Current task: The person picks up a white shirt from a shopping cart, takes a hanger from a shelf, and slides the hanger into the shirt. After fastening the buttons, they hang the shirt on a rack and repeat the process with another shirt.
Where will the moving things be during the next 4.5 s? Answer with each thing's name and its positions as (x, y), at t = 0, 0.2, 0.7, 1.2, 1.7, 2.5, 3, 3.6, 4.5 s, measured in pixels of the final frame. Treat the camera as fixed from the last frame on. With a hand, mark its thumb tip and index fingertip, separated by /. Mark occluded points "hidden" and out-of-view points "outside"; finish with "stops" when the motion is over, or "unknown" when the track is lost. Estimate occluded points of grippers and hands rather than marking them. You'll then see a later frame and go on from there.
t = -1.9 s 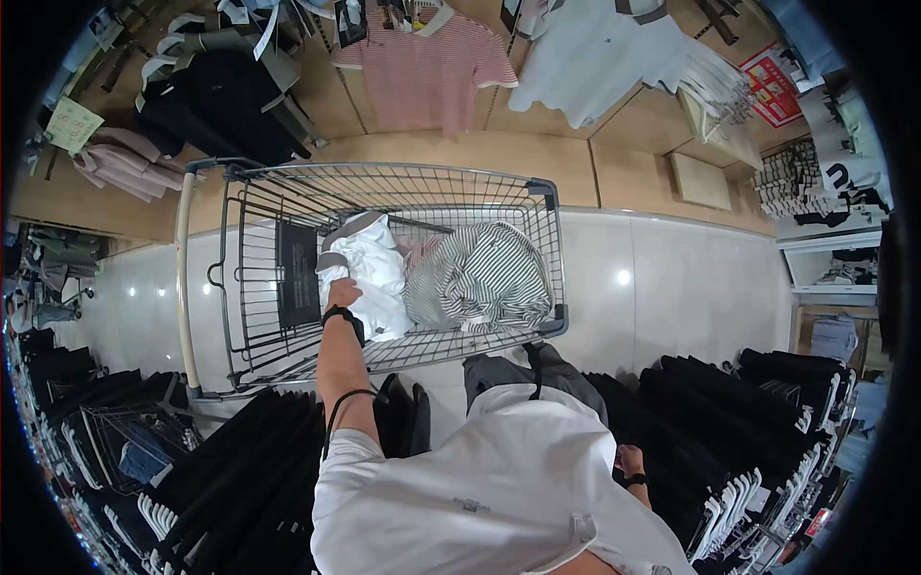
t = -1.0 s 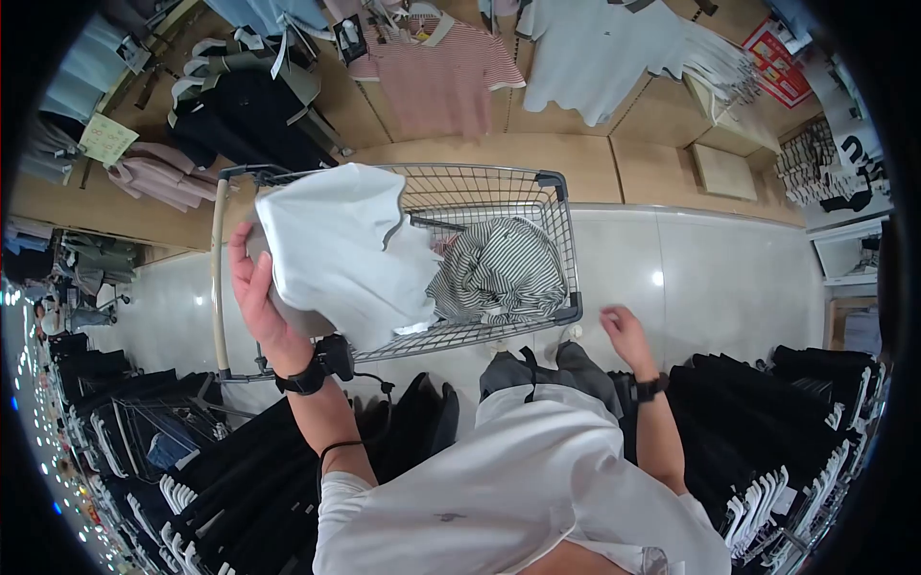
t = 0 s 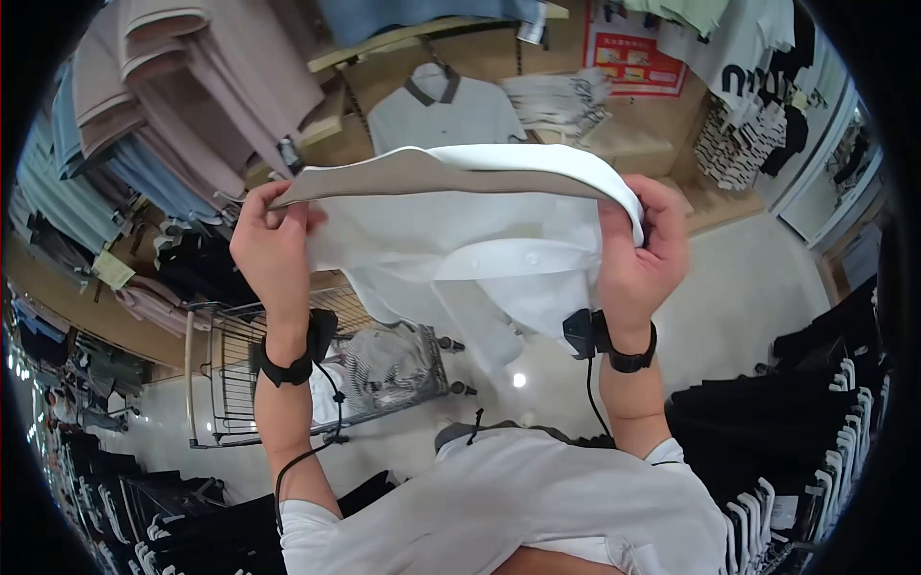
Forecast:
white polo shirt with brown collar: (460, 244) (558, 252) (595, 276) (556, 243) (541, 209) (562, 176) (572, 174) (554, 177) (474, 170)
white hanger with metal hook: hidden hidden hidden hidden hidden hidden (569, 69) (580, 53) (561, 162)
left hand: (304, 190)/(295, 185) (413, 177)/(409, 191) (532, 275)/(537, 272) (519, 241)/(521, 233) (506, 200)/(500, 192) (539, 173)/(532, 169) (550, 174)/(544, 172) (532, 173)/(526, 171) (476, 172)/(465, 160)
right hand: (600, 197)/(619, 183) (665, 215)/(672, 207) (644, 246)/(650, 240) (603, 232)/(606, 215) (585, 207)/(580, 203) (586, 80)/(568, 70) (585, 78)/(576, 72) (605, 63)/(596, 54) (583, 163)/(576, 157)

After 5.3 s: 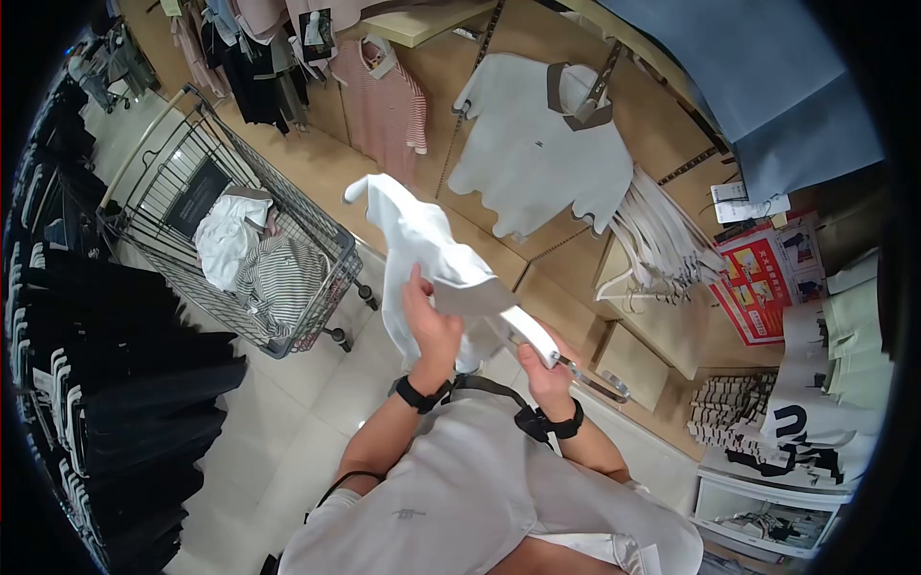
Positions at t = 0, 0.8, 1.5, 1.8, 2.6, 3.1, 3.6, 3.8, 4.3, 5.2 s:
white polo shirt with brown collar: (429, 266) (441, 211) (459, 301) (452, 271) (523, 237) (497, 227) (489, 238) (508, 233) (507, 235) (520, 239)
white hanger with metal hook: (521, 328) (517, 230) (540, 273) (569, 225) (553, 180) (552, 182) (543, 177) (543, 171) (527, 176) (541, 178)
left hand: (455, 299)/(432, 265) (462, 368)/(455, 376) (377, 269)/(355, 239) (341, 233)/(348, 235) (384, 253)/(356, 251) (504, 254)/(482, 239) (480, 250)/(476, 242) (484, 277)/(481, 272) (481, 275)/(477, 264) (502, 280)/(504, 270)
right hand: (517, 347)/(525, 319) (502, 226)/(494, 237) (532, 280)/(533, 278) (574, 225)/(575, 234) (551, 173)/(558, 181) (553, 175)/(551, 188) (546, 171)/(544, 178) (546, 169)/(556, 161) (523, 287)/(515, 270) (529, 286)/(530, 269)

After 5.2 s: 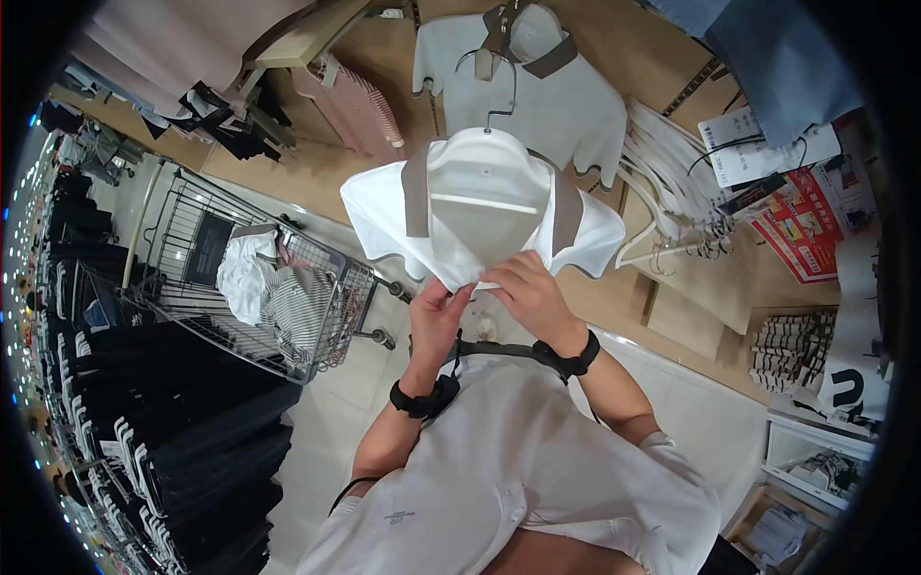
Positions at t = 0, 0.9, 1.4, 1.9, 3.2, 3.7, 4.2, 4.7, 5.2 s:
white polo shirt with brown collar: (478, 237) (481, 233) (478, 235) (477, 229) (483, 223) (484, 228) (484, 229) (493, 226) (495, 225)
left hand: (468, 288)/(471, 275) (470, 283)/(478, 270) (466, 287)/(475, 273) (473, 285)/(479, 269) (459, 242)/(456, 247) (472, 246)/(463, 246) (481, 260)/(479, 253) (488, 264)/(491, 256) (479, 253)/(477, 251)
right hand: (496, 292)/(488, 276) (502, 281)/(502, 256) (500, 286)/(495, 266) (498, 283)/(496, 246) (511, 287)/(508, 250) (519, 271)/(508, 263) (514, 266)/(508, 254) (525, 263)/(523, 249) (538, 249)/(539, 237)

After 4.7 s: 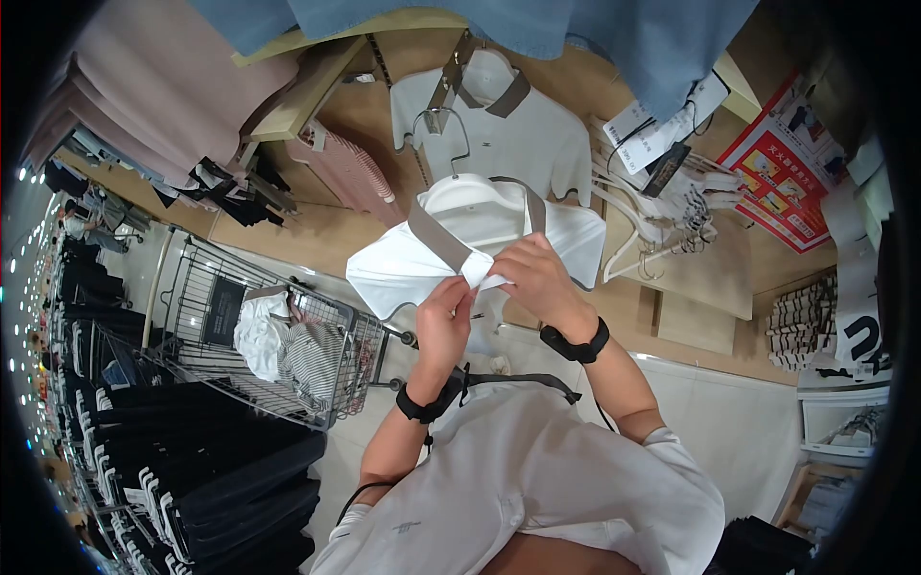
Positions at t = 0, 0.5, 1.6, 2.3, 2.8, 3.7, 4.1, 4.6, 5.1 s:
white polo shirt with brown collar: (468, 259) (468, 258) (494, 263) (487, 272) (486, 269) (488, 258) (474, 257) (439, 254) (414, 245)
white hanger with metal hook: (463, 191) (459, 187) (473, 188) (471, 191) (470, 190) (470, 187) (462, 189) (439, 186) (415, 185)
left hand: (469, 293)/(471, 285) (461, 285)/(459, 283) (484, 253)/(473, 248) (489, 258)/(490, 250) (488, 259)/(493, 249) (498, 267)/(499, 255) (477, 274)/(479, 263) (458, 263)/(449, 258) (431, 258)/(425, 251)
right hand: (502, 287)/(496, 274) (510, 272)/(507, 261) (514, 267)/(511, 255) (510, 265)/(513, 251) (509, 264)/(513, 247) (511, 265)/(515, 249) (496, 269)/(494, 252) (474, 265)/(469, 242) (455, 259)/(457, 242)

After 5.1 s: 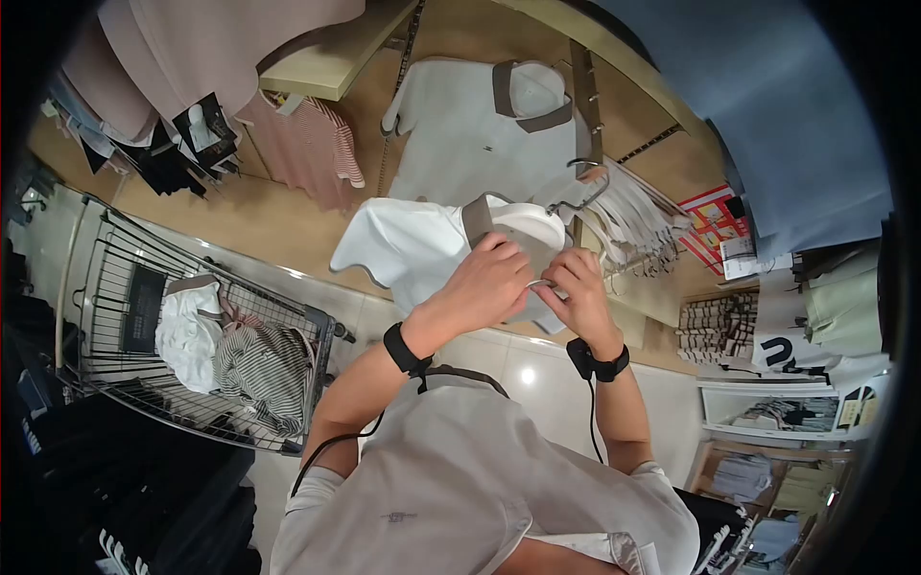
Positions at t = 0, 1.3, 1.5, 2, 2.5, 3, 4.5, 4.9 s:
white polo shirt with brown collar: (439, 256) (479, 182) (488, 174) (494, 164) (482, 164) stops
white hanger with metal hook: (535, 220) (563, 106) (564, 93) (559, 103) (541, 84) stops
left hand: (521, 293)/(519, 285) (431, 277)/(432, 253) (420, 286)/(421, 266) (394, 311)/(392, 295) (403, 349)/(403, 340) (436, 360)/(435, 353) (523, 434)/(515, 432) (505, 445)/(497, 443)
right hand: (538, 294)/(548, 279) (597, 138)/(599, 123) (581, 113)/(588, 111) (570, 123)/(586, 111) (532, 278)/(542, 263) (572, 363)/(581, 354) (676, 227)/(669, 216) (687, 228)/(685, 214)

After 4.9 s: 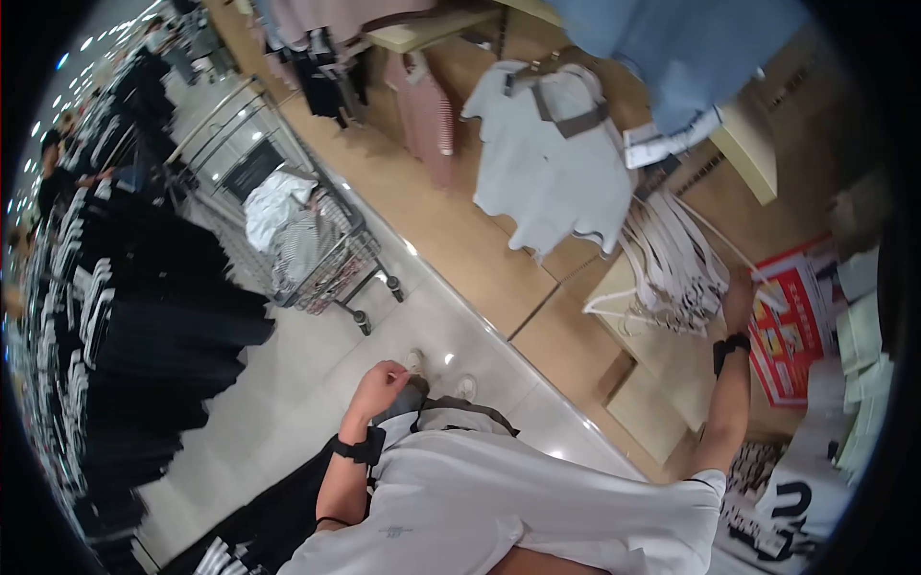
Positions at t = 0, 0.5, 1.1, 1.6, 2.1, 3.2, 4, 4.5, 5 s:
white hanger with metal hook: (727, 262) (710, 349) (423, 345) (331, 249) (290, 266) (234, 254) (243, 194) (227, 127) (205, 162)
second white polo shirt with brown collar: (276, 206) (276, 206) (276, 206) (276, 206) (276, 206) (285, 207) (251, 163) (180, 129) (220, 172)
left hand: (406, 375)/(404, 373) (361, 335)/(359, 332) (256, 308)/(256, 305) (229, 278)/(228, 276) (245, 194)/(243, 185) (292, 174)/(301, 164) (245, 157)/(244, 166) (160, 105)/(167, 106) (205, 185)/(207, 177)
right hand: (733, 291)/(733, 271) (699, 390)/(712, 380) (419, 389)/(417, 385) (330, 265)/(344, 260) (287, 268)/(299, 276) (224, 255)/(230, 265) (232, 200)/(245, 201) (209, 144)/(226, 142) (201, 150)/(221, 150)

